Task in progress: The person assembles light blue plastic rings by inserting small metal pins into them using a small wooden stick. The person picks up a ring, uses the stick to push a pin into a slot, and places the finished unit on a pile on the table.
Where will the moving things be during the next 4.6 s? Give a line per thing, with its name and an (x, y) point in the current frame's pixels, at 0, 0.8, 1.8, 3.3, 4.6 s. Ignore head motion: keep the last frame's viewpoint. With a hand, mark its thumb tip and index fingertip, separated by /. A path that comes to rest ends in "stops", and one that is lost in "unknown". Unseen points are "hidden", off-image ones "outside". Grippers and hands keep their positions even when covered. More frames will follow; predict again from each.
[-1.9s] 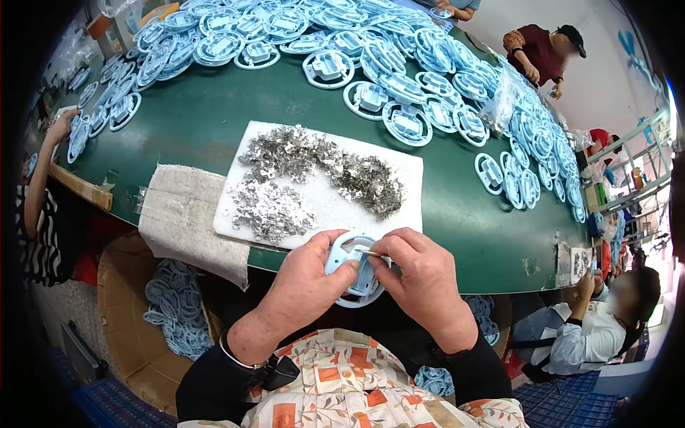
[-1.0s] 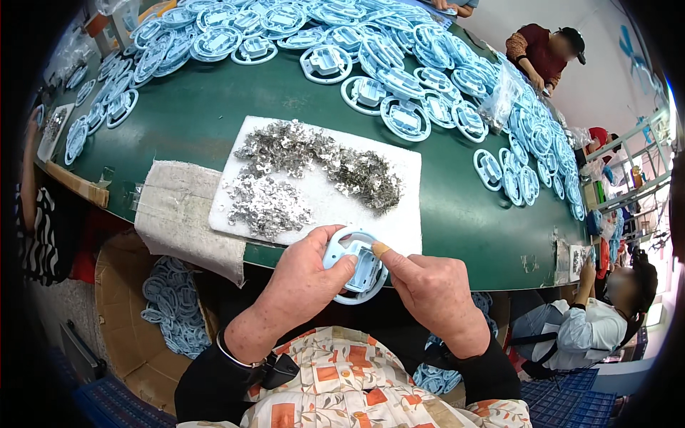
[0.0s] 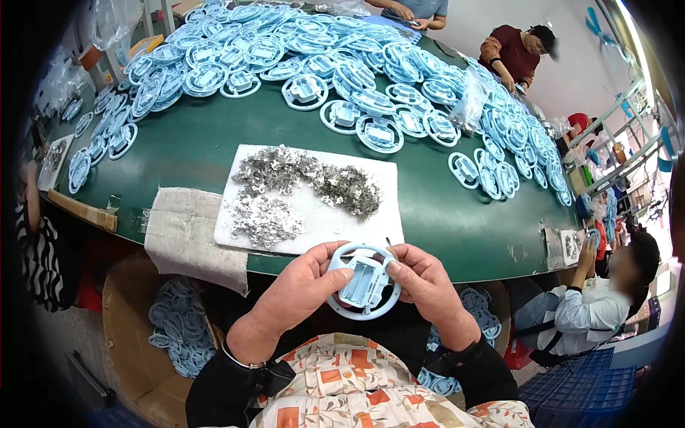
light blue plastic ring: (364, 281) (336, 275) (326, 303) (342, 282) (347, 283)
thin stick tool: (391, 245) (377, 251) (333, 230) (386, 229) (392, 254)
left hand: (349, 269)/(351, 240) (349, 277)/(366, 257) (312, 298)/(322, 267) (339, 248)/(347, 248) (335, 250)/(349, 243)
right hand: (392, 264)/(377, 263) (363, 270)/(367, 266) (342, 235)/(346, 229) (369, 246)/(372, 243) (369, 263)/(361, 262)

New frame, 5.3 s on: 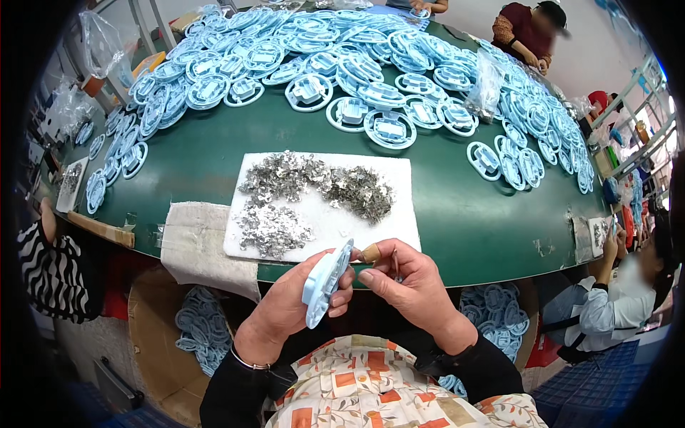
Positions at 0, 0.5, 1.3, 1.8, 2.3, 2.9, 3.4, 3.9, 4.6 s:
light blue plastic ring: (329, 282) (324, 287) (169, 325) hidden hidden hidden hidden hidden hidden
light blue plastic ring: (308, 92) (308, 92) (308, 92) (308, 92) (306, 91) (412, 216) (366, 307) (334, 311) (333, 311)
thin stick tool: (397, 264) (386, 251) hidden hidden hidden (460, 215) (391, 209) (327, 205) (321, 196)
left hand: (322, 257)/(356, 252) (316, 271)/(356, 264) (151, 323)/(163, 314) (270, 130)/(263, 109) (304, 103)/(299, 66) (384, 243)/(445, 179) (343, 279)/(358, 275) (313, 276)/(330, 279) (317, 271)/(336, 275)
right hand: (363, 272)/(360, 259) (352, 267)/(363, 262) (440, 229)/(440, 235) (430, 241)/(432, 245) (426, 245)/(427, 247) (437, 220)/(424, 213) (400, 296)/(388, 292) (329, 210)/(327, 199) (329, 203)/(332, 198)

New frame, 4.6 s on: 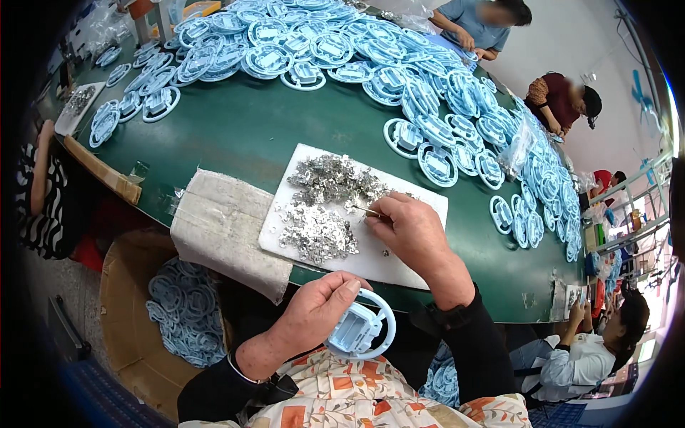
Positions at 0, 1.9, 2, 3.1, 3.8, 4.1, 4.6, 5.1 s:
light blue plastic ring: (359, 325) (389, 307) (390, 306) (409, 306) (405, 302) stops
thin stick tool: (367, 211) (467, 289) (468, 288) (467, 300) hidden hidden hidden hidden
small metal pin: hidden (440, 295) (442, 296) (443, 314) (424, 290) hidden hidden hidden
left hand: (356, 285)/(368, 291) (391, 277)/(397, 278) (391, 274)/(398, 275) (417, 318)/(410, 284) (415, 304)/(405, 271) stops
right hand: (374, 221)/(376, 215) (452, 295)/(444, 297) (453, 297)/(443, 299) (448, 311)/(446, 310) (427, 296)/(434, 290) (428, 301)/(435, 286) (430, 311)/(430, 289) (436, 310)/(429, 289)

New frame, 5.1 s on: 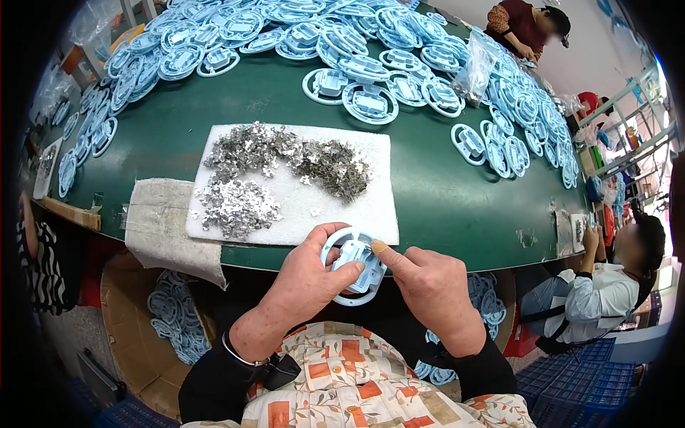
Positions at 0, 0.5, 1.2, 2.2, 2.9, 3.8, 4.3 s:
light blue plastic ring: (354, 266) (363, 287) (310, 261) (322, 298) (321, 297) (342, 280) (354, 287)
thin stick tool: hidden (394, 246) (357, 271) (361, 226) (364, 220) (387, 222) (401, 215)
small metal pin: hidden hidden hidden hidden (354, 209) (369, 239) (372, 236)
left hand: (362, 266)/(348, 232) (356, 277)/(359, 239) (306, 241)/(347, 231) (316, 263)/(327, 266) (313, 263)/(325, 267) (357, 240)/(352, 233) (364, 240)/(362, 237)
right hand: (400, 268)/(382, 245) (388, 262)/(377, 249) (346, 275)/(337, 239) (355, 241)/(357, 232) (361, 225)/(367, 221) (378, 243)/(381, 241) (381, 234)/(377, 234)

